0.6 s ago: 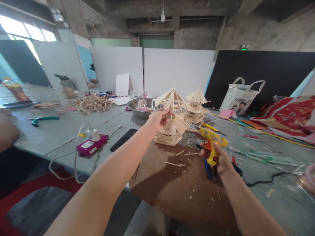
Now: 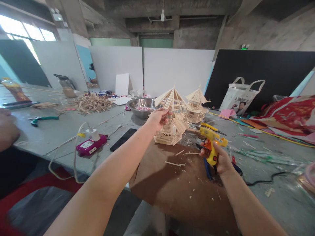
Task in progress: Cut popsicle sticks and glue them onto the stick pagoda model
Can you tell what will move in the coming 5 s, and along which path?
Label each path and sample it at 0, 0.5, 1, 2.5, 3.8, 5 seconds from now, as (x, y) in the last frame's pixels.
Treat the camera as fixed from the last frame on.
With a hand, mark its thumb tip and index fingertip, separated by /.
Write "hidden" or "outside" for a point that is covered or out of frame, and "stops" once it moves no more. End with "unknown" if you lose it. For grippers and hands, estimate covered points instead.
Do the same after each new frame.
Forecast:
yellow hot glue gun: (213, 140) (213, 140) (230, 139) (222, 141) (219, 143) (216, 143)
thin wooden stick: (171, 108) (171, 109) (172, 127) (183, 142) (180, 150) (180, 150)
thin wooden stick: (173, 164) (173, 164) (173, 164) (173, 164) (175, 166) (171, 113)
left hand: (169, 110)/(170, 110) (169, 111)/(170, 110) (171, 133)/(171, 134) (179, 147)/(180, 149) (169, 166)/(169, 166) (170, 112)/(170, 115)
right hand: (213, 143)/(208, 143) (213, 143)/(208, 143) (224, 136)/(223, 138) (218, 142)/(222, 148) (220, 144)/(226, 150) (219, 145)/(225, 149)

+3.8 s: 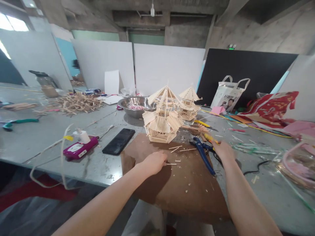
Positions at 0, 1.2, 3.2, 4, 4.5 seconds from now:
thin wooden stick: (171, 164) (165, 112) (164, 110) stops
left hand: (165, 164)/(165, 165) (164, 110)/(164, 114) (160, 105)/(163, 109) (165, 107)/(162, 110) (165, 108)/(163, 109)

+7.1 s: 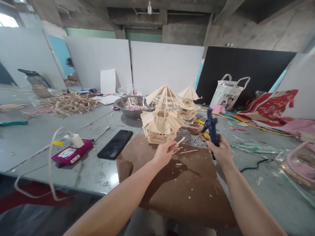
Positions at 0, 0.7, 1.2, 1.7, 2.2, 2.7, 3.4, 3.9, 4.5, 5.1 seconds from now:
blue-handled cutter: hidden (202, 138) (208, 139) (193, 143) (193, 144) (192, 143) (200, 139) (192, 142) stops

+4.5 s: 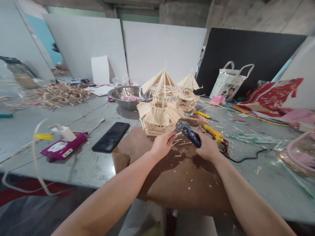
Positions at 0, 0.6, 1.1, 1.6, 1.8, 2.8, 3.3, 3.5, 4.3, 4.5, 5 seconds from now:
blue-handled cutter: (190, 134) (190, 135) (190, 134) (192, 133) (197, 130) (191, 133) (191, 134) (190, 136) stops
thin wooden stick: (178, 134) (178, 134) (178, 133) (179, 131) (179, 130) (161, 97) (162, 97) (163, 96) stops
left hand: (175, 137)/(177, 137) (176, 137)/(177, 137) (175, 136)/(176, 137) (175, 136)/(176, 136) (175, 135)/(175, 137) (160, 97)/(160, 102) (161, 96)/(161, 99) stops
right hand: (196, 146)/(192, 134) (196, 147)/(192, 136) (196, 146)/(192, 138) (195, 143)/(195, 140) (198, 139)/(199, 134) (195, 144)/(195, 136) (195, 144)/(195, 136) stops

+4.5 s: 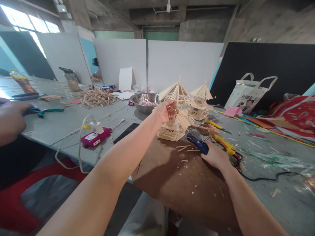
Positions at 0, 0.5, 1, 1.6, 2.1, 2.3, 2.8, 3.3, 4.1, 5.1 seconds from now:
yellow hot glue gun: (225, 145) (225, 145) (225, 145) (225, 145) (223, 140) (233, 134) (230, 131) (220, 138) (212, 141) (213, 139)
blue-handled cutter: (198, 144) (198, 144) (197, 144) (199, 151) stops
thin wooden stick: (177, 102) (177, 102) (176, 102) (176, 104) (189, 106) (191, 110) (198, 125) (193, 124) stops
left hand: (174, 102)/(174, 104) (174, 103)/(175, 104) (175, 103)/(174, 105) (175, 109)/(175, 111) (186, 111)/(185, 114) (186, 115)/(185, 117) (191, 128)/(190, 128) (188, 129)/(185, 130) stops
right hand: (203, 153)/(203, 146) (202, 153)/(203, 146) (198, 154)/(203, 145) (210, 142)/(212, 141) (228, 143)/(228, 147) (228, 140)/(231, 141) (226, 137)/(224, 137) (212, 141)/(211, 143) (204, 147)/(206, 151) (205, 145)/(207, 148)

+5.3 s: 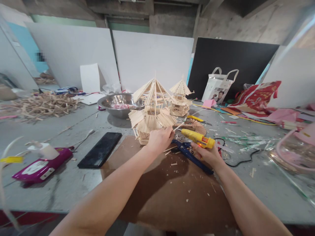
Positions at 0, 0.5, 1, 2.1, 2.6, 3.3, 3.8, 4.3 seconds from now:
yellow hot glue gun: (199, 138) (201, 137) (203, 136) (200, 138) (197, 141) (201, 137) (208, 133) (206, 135)
thin wooden stick: (178, 127) (178, 127) (178, 127) (178, 127) (178, 127) (178, 127) (161, 108) (154, 103)
left hand: (174, 133)/(170, 134) (173, 132)/(170, 134) (173, 133)/(170, 134) (173, 133)/(170, 134) (173, 133)/(170, 134) (173, 133)/(170, 134) (162, 115)/(161, 120) (153, 107)/(153, 112)
right hand: (192, 145)/(193, 147) (193, 143)/(197, 147) (195, 140)/(198, 144) (193, 144)/(196, 149) (190, 148)/(193, 150) (194, 143)/(196, 146) (200, 136)/(201, 138) (198, 138)/(200, 140)

